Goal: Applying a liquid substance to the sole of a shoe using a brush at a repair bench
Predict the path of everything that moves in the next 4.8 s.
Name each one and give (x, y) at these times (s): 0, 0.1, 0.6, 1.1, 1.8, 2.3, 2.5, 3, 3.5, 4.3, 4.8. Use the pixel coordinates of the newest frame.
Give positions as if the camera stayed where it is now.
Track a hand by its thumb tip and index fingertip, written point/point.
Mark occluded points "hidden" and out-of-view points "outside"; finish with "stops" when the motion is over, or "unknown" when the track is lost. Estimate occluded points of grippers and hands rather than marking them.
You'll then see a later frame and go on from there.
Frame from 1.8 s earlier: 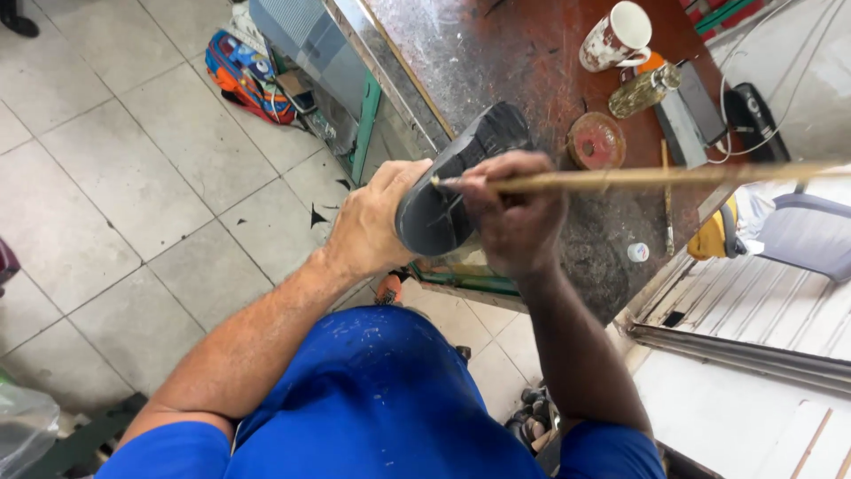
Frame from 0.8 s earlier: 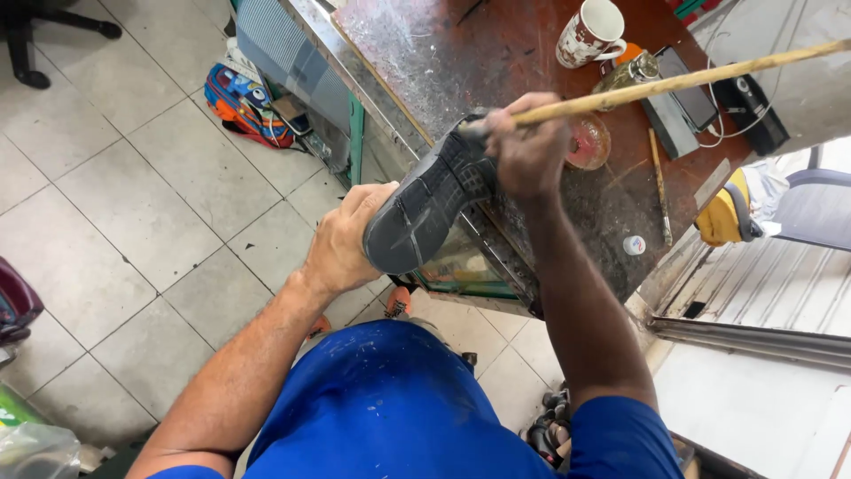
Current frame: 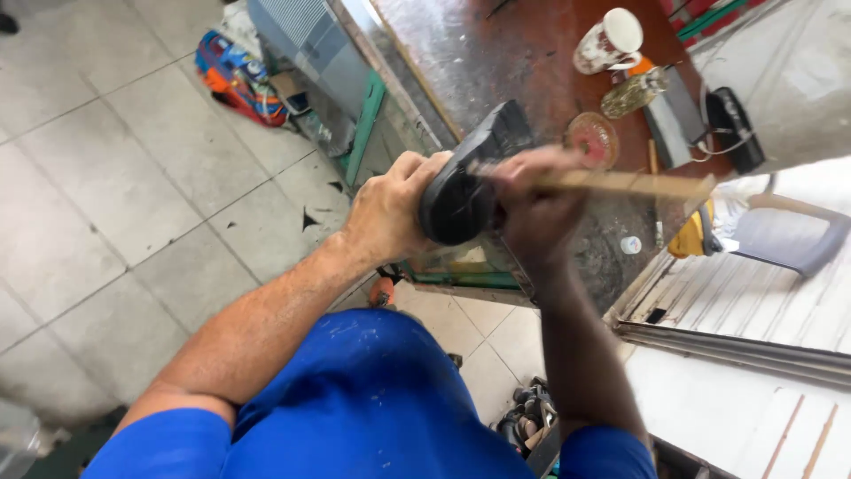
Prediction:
black shoe: (472, 176) (471, 164) (463, 141) (478, 137) (495, 149) (503, 150) (506, 153) (505, 154) (501, 151) (475, 178) (463, 176)
long wooden-handled brush: (645, 186) (653, 195) (750, 152) (736, 135) (686, 117) (677, 174) (676, 185) (681, 195) (683, 187) (663, 166) (650, 93)
left hand: (442, 238)/(449, 160) (435, 233)/(441, 158) (443, 198)/(411, 120) (458, 194)/(436, 110) (493, 191)/(489, 113) (491, 198)/(496, 122) (491, 201)/(496, 125) (491, 200)/(495, 126) (488, 201)/(490, 123) (457, 233)/(444, 166) (442, 237)/(422, 174)
right hand: (500, 167)/(517, 174) (470, 218)/(485, 222) (608, 144)/(621, 143) (612, 131)/(626, 130) (556, 119)/(578, 118) (538, 174)/(566, 173) (530, 199)/(558, 195) (541, 186)/(563, 183) (547, 165)/(579, 182) (523, 151)/(534, 154) (515, 103)/(529, 111)

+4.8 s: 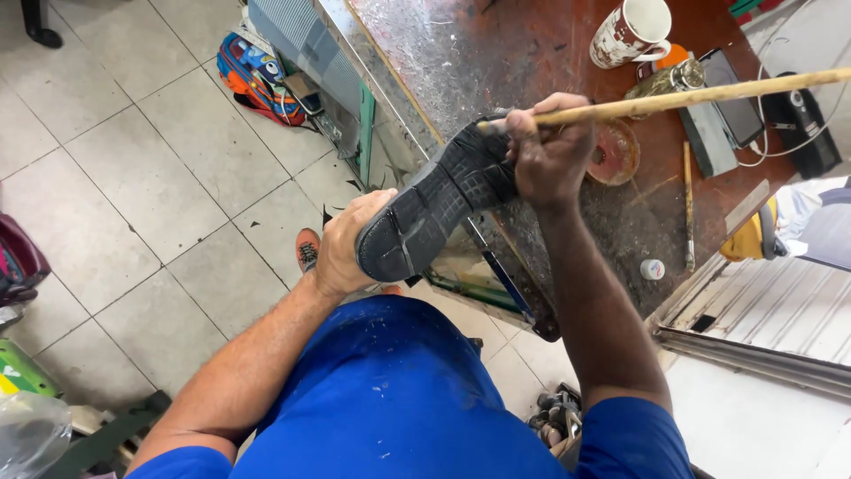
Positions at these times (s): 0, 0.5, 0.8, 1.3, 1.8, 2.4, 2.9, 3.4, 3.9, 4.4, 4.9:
black shoe: (439, 200) (427, 202) (425, 202) (416, 180) (408, 164) (399, 176) (416, 149) (421, 166) (439, 159) stops
long wooden-handled brush: (665, 101) (593, 136) (582, 148) (572, 117) (587, 153) (629, 55) (539, 154) (824, 155) (760, 148) (640, 25) outside
left hand: (414, 269)/(390, 197) (415, 253)/(394, 191) (417, 248)/(400, 189) (403, 232)/(391, 164) (381, 224)/(368, 157) (374, 212)/(364, 158) (379, 208)/(369, 137) (383, 173)/(418, 113) (396, 129)/(437, 94) (403, 136)/(439, 100) (402, 134)/(441, 98)
right hand: (497, 115)/(515, 124) (430, 181)/(453, 177) (416, 193)/(445, 183) (420, 181)/(438, 190) (385, 175)/(410, 182) (466, 106)/(485, 109) (335, 224)/(360, 212) (633, 148)/(645, 152) (645, 127)/(656, 129) (467, 50)/(488, 49) (435, 78)/(461, 69)

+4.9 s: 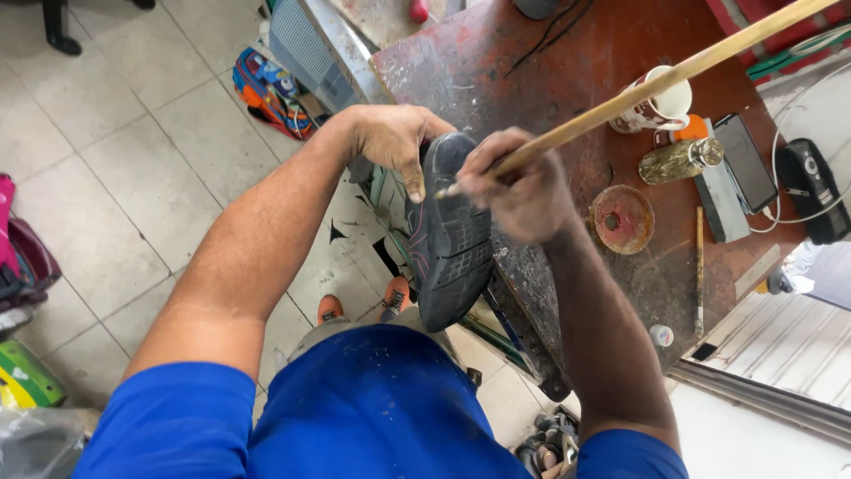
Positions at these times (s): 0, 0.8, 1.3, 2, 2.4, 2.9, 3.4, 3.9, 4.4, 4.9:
black shoe: (452, 233) (437, 218) (437, 218) (430, 222) (436, 219) (440, 217) (439, 213) (443, 215) (465, 198) (470, 197)
long wooden-handled brush: (632, 97) (649, 278) (671, 119) (643, 227) (681, 149) (700, 160) (671, 131) (813, 230) (805, 230) (692, 192)
left hand: (420, 208)/(459, 173) (458, 115)/(468, 118) (448, 124)/(458, 132) (450, 122)/(457, 132) (448, 122)/(455, 135) (450, 121)/(455, 131) (449, 121)/(455, 128) (449, 116)/(452, 125) (476, 99)/(477, 110) (477, 103)/(481, 115)
right hand: (457, 170)/(482, 164) (470, 199)/(484, 213) (505, 115)/(526, 121) (462, 173)/(476, 186) (512, 120)/(528, 127) (534, 125)/(548, 134) (495, 164)/(512, 169) (627, 196)/(641, 202) (638, 207)/(652, 212) (520, 173)/(542, 171)

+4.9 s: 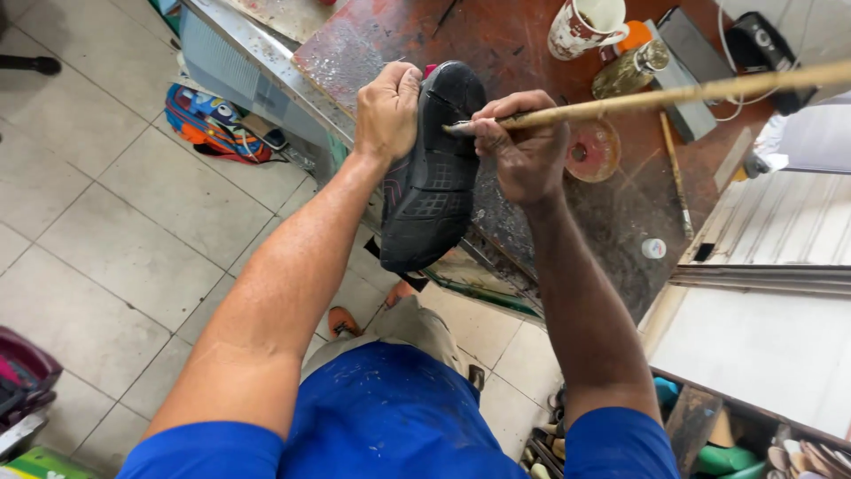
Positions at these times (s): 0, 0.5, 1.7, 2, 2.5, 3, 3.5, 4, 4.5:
black shoe: (433, 169) (431, 171) (427, 189) (426, 184) (430, 175) (432, 175) (432, 175) (431, 174) (447, 146)
long wooden-handled brush: (648, 101) (637, 37) (522, 48) (534, 44) (664, 69) (697, 89) (613, 17) (556, 111) (744, 96)
left hand: (413, 71)/(421, 83) (413, 73)/(424, 78) (415, 77)/(423, 90) (415, 76)/(424, 80) (411, 77)/(422, 82) (415, 76)/(422, 91) (413, 79)/(421, 92) (415, 75)/(421, 85) (409, 44)/(415, 65)
right hand: (474, 130)/(495, 121) (458, 86)/(475, 85) (443, 108)/(452, 118) (439, 118)/(450, 109) (484, 128)/(498, 130) (516, 98)/(529, 103) (495, 43)/(505, 51) (461, 210)/(472, 212) (595, 145)/(606, 143)

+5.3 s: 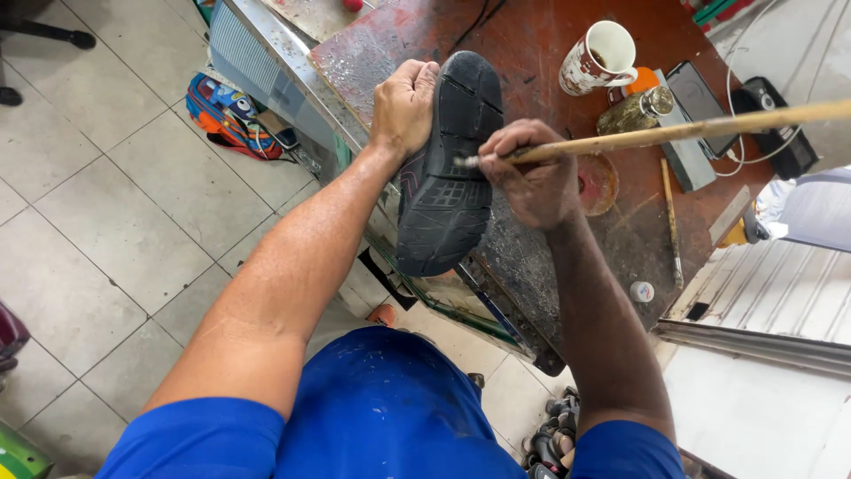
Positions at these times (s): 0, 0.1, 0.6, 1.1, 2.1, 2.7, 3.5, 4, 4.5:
long wooden-handled brush: (654, 136) (651, 108) (655, 123) (644, 173) (696, 40) (563, 69) (729, 143) (610, 227) (605, 217)
right hand: (478, 162)/(501, 153) (477, 163)/(495, 153) (464, 163)/(483, 159) (464, 189)/(475, 188) (495, 54)/(503, 61) (474, 119)/(476, 133) (598, 173)/(611, 173) (442, 228)/(457, 230) (441, 208)/(458, 209)

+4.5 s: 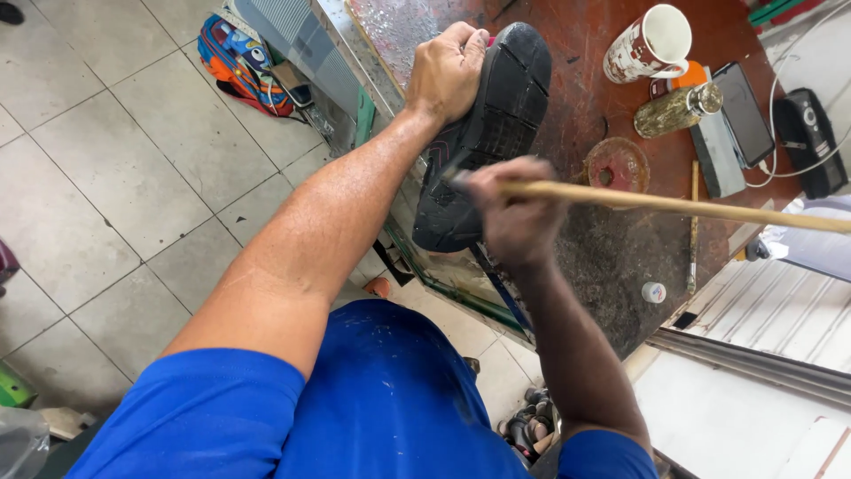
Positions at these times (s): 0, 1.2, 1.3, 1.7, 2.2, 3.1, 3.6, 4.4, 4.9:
long wooden-handled brush: (649, 202) (633, 255) (672, 196) (732, 90) (795, 173) (698, 199) (630, 286) (619, 296) (632, 209)
left hand: (484, 29)/(486, 47) (484, 29)/(484, 50) (484, 29)/(483, 51) (485, 29)/(484, 50) (480, 32)/(482, 49) (477, 31)/(467, 60) unknown
right hand: (474, 174)/(492, 177) (460, 198)/(465, 212) (483, 172)/(496, 180) (532, 48)/(542, 56) (609, 169)/(602, 173) (620, 177)/(640, 180) (464, 216)/(481, 226) (445, 209)/(461, 219) (460, 190)/(472, 199)

